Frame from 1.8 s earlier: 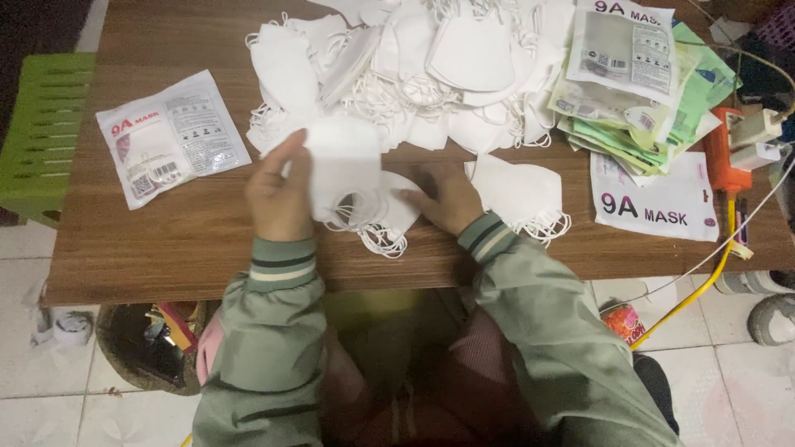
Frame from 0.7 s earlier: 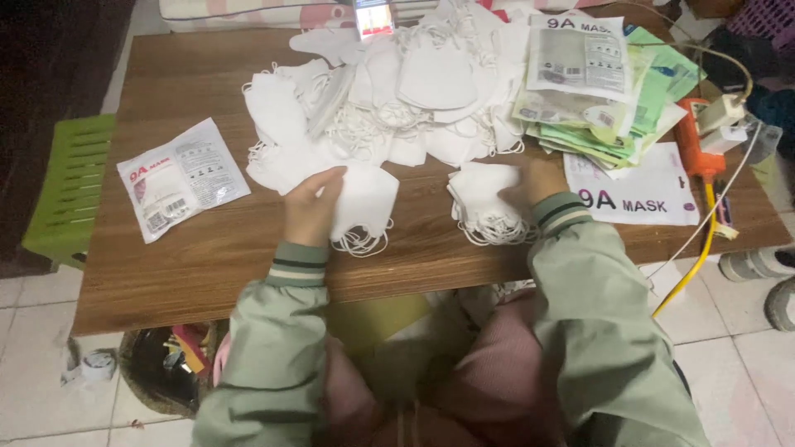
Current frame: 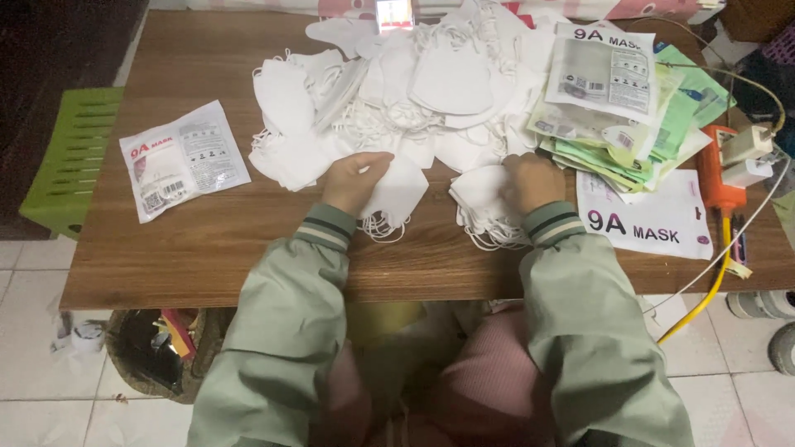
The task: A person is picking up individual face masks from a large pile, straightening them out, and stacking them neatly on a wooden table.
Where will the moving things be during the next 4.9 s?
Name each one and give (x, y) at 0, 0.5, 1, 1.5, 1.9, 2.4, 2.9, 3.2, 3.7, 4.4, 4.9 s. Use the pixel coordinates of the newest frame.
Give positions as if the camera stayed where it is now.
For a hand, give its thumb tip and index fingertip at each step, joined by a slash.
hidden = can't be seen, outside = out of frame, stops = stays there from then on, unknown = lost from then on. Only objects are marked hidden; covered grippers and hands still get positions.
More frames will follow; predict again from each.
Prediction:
stack of white face masks: (394, 192) (375, 202) (383, 202) (380, 200) (387, 209) (391, 200) stops
white face mask: hidden hidden (476, 193) (444, 185) (410, 209) (394, 197) (392, 199) hidden hidden hidden hidden
white face mask: hidden hidden hidden hidden hidden hidden (479, 201) (444, 194) (405, 203) (391, 199) (395, 201)
left hand: (392, 159)/(392, 155) (371, 166)/(373, 162) (377, 167)/(379, 165) (380, 167)/(380, 165) (388, 178)/(391, 179) (374, 169)/(377, 172) (380, 166)/(383, 169) (374, 171)/(374, 173) (390, 173)/(388, 174) (378, 174)/(376, 174) (378, 175)/(380, 176)
right hand: (511, 188)/(506, 165) (504, 184)/(498, 168) (501, 187)/(493, 170) (459, 173)/(459, 162) (416, 192)/(415, 185) (479, 200)/(493, 168) (491, 184)/(493, 172) (456, 171)/(457, 164) (417, 180)/(422, 177) (467, 182)/(465, 167) (485, 199)/(492, 174)

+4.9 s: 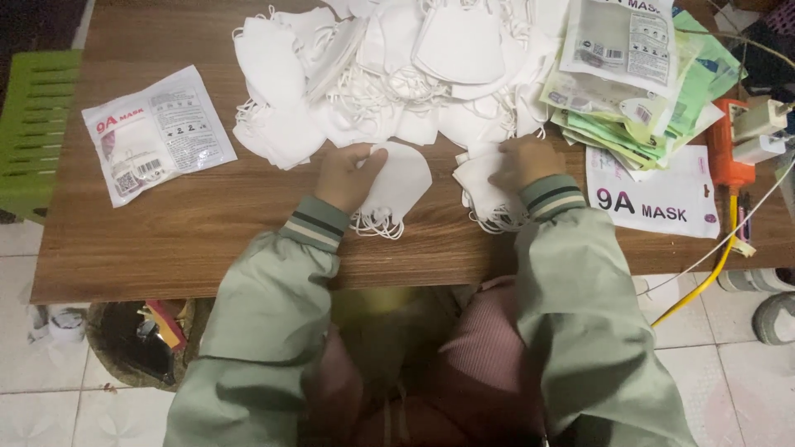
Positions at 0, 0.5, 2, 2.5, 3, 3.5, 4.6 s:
white face mask: hidden (486, 180) (481, 161) (443, 182) (414, 194) (403, 183) hidden
white face mask: hidden hidden hidden hidden hidden (475, 176) (455, 152)
left hand: (381, 152)/(382, 153) (380, 153)/(382, 155) (378, 152)/(380, 153) (383, 154)/(380, 154) (401, 157)/(397, 159) (385, 154)/(384, 154) (379, 150)/(379, 149)
right hand: (494, 178)/(500, 151) (501, 168)/(502, 149) (495, 155)/(496, 131) (452, 153)/(454, 137) (424, 164)/(422, 152) (476, 165)/(476, 141) (482, 127)/(486, 122)

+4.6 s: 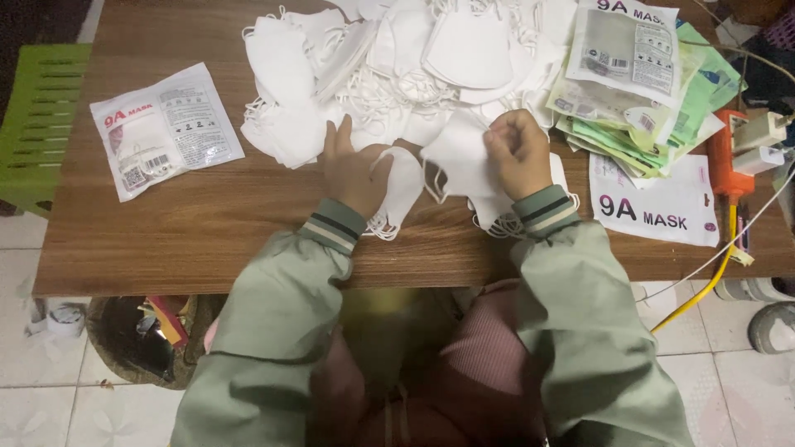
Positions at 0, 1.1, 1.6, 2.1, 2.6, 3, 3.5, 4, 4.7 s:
stack of white face masks: (397, 186) (404, 186) (412, 188) (399, 171) (389, 171) (403, 183) (409, 178) (410, 179) (401, 178)
white face mask: (462, 155) (409, 184) (419, 186) (402, 168) (393, 167) hidden hidden hidden hidden
white face mask: hidden hidden hidden (489, 188) (475, 173) (421, 190) (414, 176) (414, 176) hidden
white face mask: hidden hidden hidden hidden hidden hidden hidden (497, 176) (458, 179)
left hand: (387, 151)/(387, 150) (397, 152)/(393, 149) (398, 169)/(415, 160) (389, 143)/(390, 137) (387, 147)/(384, 141) (418, 161)/(406, 160) (393, 153)/(390, 153) stops
right hand: (489, 131)/(493, 126) (414, 189)/(427, 141) (443, 176)/(439, 158) (492, 188)/(503, 160) (487, 155)/(496, 148) (433, 166)/(435, 161) (493, 185)/(515, 146) (499, 176)/(515, 150) (472, 155)/(468, 145)

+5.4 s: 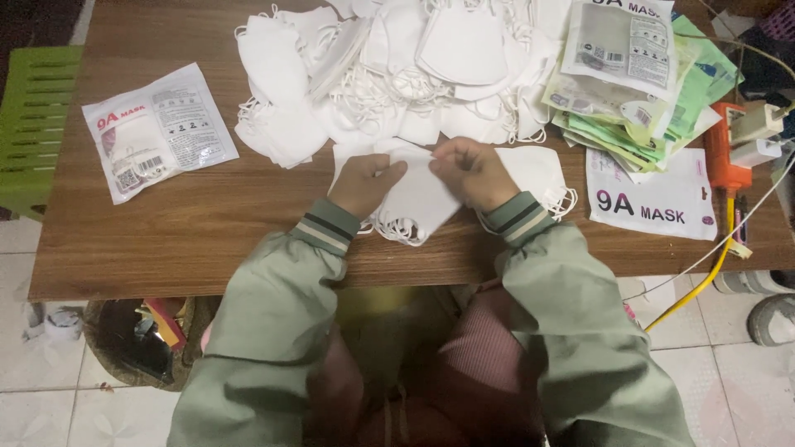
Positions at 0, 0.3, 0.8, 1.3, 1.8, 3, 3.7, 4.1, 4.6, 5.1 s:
white face mask: (416, 192) (409, 178) (410, 178) hidden hidden hidden hidden hidden hidden hidden
white face mask: hidden hidden (494, 175) (458, 175) (418, 195) (411, 182) hidden hidden hidden hidden
white face mask: hidden hidden hidden hidden hidden (487, 174) (437, 188) (419, 195) (416, 187) (406, 184)
left hand: (408, 162)/(391, 162) (387, 154)/(382, 151) (386, 156)/(384, 156) (389, 155)/(385, 157) (420, 160)/(401, 160) (391, 159)/(385, 160) (414, 158)/(394, 159) (424, 161)/(400, 162) (407, 162)/(388, 161) (394, 161)/(376, 159)
right hand: (428, 167)/(425, 159) (499, 170)/(503, 144) (501, 176)/(516, 145) (471, 149)/(472, 142) (427, 168)/(430, 163) (499, 151)/(498, 143) (445, 157)/(447, 150) (428, 163)/(430, 157) (465, 162)/(469, 148) (485, 187)/(497, 150)

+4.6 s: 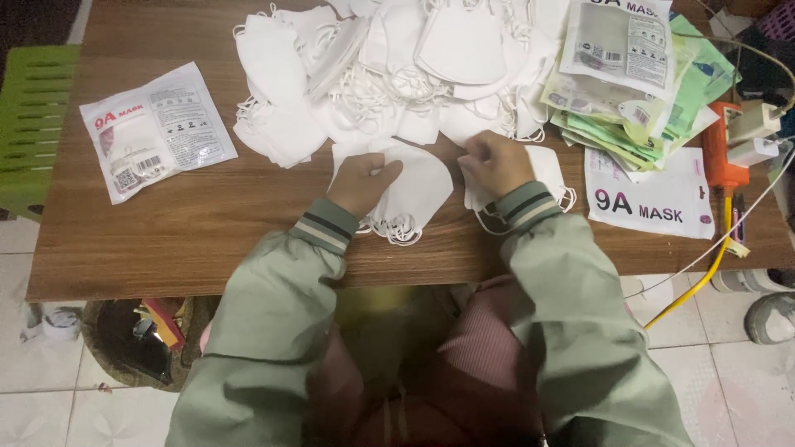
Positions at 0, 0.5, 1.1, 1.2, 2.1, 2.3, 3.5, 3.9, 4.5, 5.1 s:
stack of white face masks: (410, 186) (403, 185) (397, 176) (397, 176) (400, 169) (397, 169) (404, 186) (410, 191) (395, 176) (388, 181)
white face mask: (415, 185) (405, 182) (401, 173) (401, 172) hidden hidden hidden hidden hidden hidden
white face mask: hidden (486, 179) (483, 183) (483, 183) (477, 156) (470, 138) (413, 185) (421, 191) (398, 174) hidden
white face mask: hidden hidden hidden hidden hidden hidden hidden hidden (473, 161) (434, 175)
left hand: (406, 160)/(387, 159) (393, 159)/(376, 157) (382, 146)/(374, 145) (386, 145)/(377, 146) (375, 142)/(375, 160) (372, 141)/(374, 158) (408, 155)/(406, 154) (405, 175)/(425, 164) (388, 149)/(391, 145) (400, 145)/(395, 145)
right hand: (464, 160)/(468, 147) (485, 186)/(496, 149) (504, 163)/(499, 154) (505, 162)/(500, 154) (502, 140)/(509, 142) (500, 126)/(505, 113) (428, 172)/(433, 140) (432, 172)/(429, 167) (491, 159)/(504, 140) (455, 157)/(451, 151)

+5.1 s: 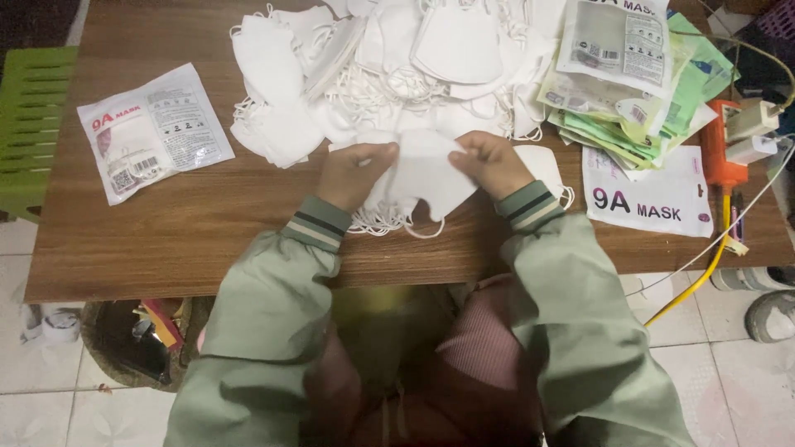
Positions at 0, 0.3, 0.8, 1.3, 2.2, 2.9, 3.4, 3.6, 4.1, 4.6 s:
stack of white face masks: (385, 180) (401, 184) (304, 112) (290, 104) (362, 148) (377, 164) (396, 177) stops
white face mask: (431, 174) (410, 185) (308, 109) (293, 99) hidden hidden hidden hidden hidden hidden
small stack of white face masks: hidden hidden (366, 186) (353, 192) (478, 165) (478, 174) stops
white face mask: hidden hidden hidden hidden (481, 155) (422, 169) (402, 180) stops
left hand: (396, 145)/(392, 145) (397, 151)/(394, 151) (264, 94)/(278, 96) (246, 90)/(251, 86) (336, 121)/(337, 119) (369, 142)/(367, 143) (388, 152)/(386, 152) (384, 151)/(382, 151) (378, 150)/(379, 150) (377, 152)/(378, 151)
right hand: (452, 156)/(448, 150) (424, 165)/(422, 162) (411, 170)/(415, 154) (356, 196)/(370, 153) (497, 158)/(505, 133) (435, 155)/(435, 148) (415, 163)/(415, 158) (422, 157)/(420, 150) (478, 168)/(501, 133) (500, 156)/(499, 138)

